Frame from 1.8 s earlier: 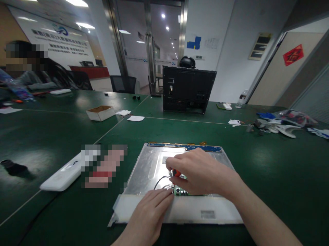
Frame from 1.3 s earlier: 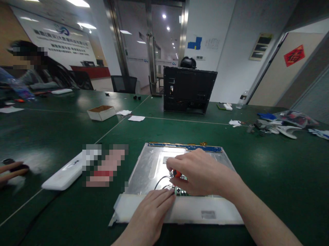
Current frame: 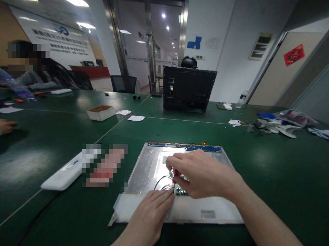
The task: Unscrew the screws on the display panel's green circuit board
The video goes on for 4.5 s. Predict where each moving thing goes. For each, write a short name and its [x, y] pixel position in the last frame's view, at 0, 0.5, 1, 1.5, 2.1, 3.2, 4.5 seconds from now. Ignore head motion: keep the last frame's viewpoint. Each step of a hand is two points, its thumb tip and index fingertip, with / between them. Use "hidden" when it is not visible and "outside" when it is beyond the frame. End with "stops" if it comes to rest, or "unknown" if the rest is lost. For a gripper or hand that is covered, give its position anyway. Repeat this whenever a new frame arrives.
right hand: [177, 179]/[172, 174] [178, 179]/[173, 175] [178, 178]/[172, 174] [178, 179]/[174, 176] [175, 175]/[173, 171] [174, 175]/[178, 171] [175, 180]/[172, 170]

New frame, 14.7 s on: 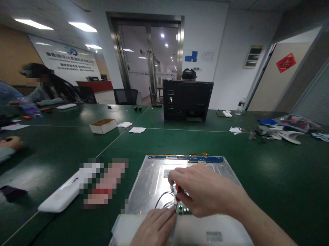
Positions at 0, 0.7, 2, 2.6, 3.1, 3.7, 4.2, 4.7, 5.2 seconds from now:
right hand: [181, 197]/[176, 190] [176, 195]/[177, 189] [174, 193]/[179, 186] [176, 198]/[173, 188] [179, 198]/[169, 189] [173, 192]/[178, 187] [176, 200]/[174, 187] [178, 192]/[175, 187] [172, 194]/[179, 187]

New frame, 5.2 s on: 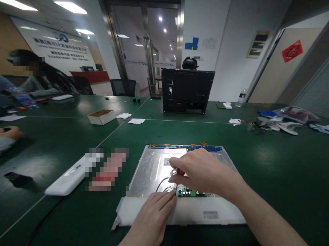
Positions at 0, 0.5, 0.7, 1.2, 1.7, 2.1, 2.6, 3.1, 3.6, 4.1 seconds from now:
right hand: [171, 179]/[178, 173] [177, 182]/[172, 173] [170, 183]/[175, 172] [177, 182]/[173, 174] [178, 178]/[174, 173] [173, 178]/[177, 172] [170, 180]/[176, 174] [171, 182]/[177, 172] [176, 185]/[177, 177] [174, 185]/[179, 177]

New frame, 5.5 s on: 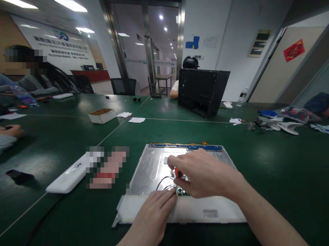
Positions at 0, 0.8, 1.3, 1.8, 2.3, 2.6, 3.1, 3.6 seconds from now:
left hand: [164, 210]/[182, 198] [164, 209]/[180, 197] [164, 210]/[180, 198] [165, 210]/[180, 199] [167, 205]/[178, 201] [169, 203]/[176, 200] [169, 195]/[175, 195] [170, 183]/[172, 183]

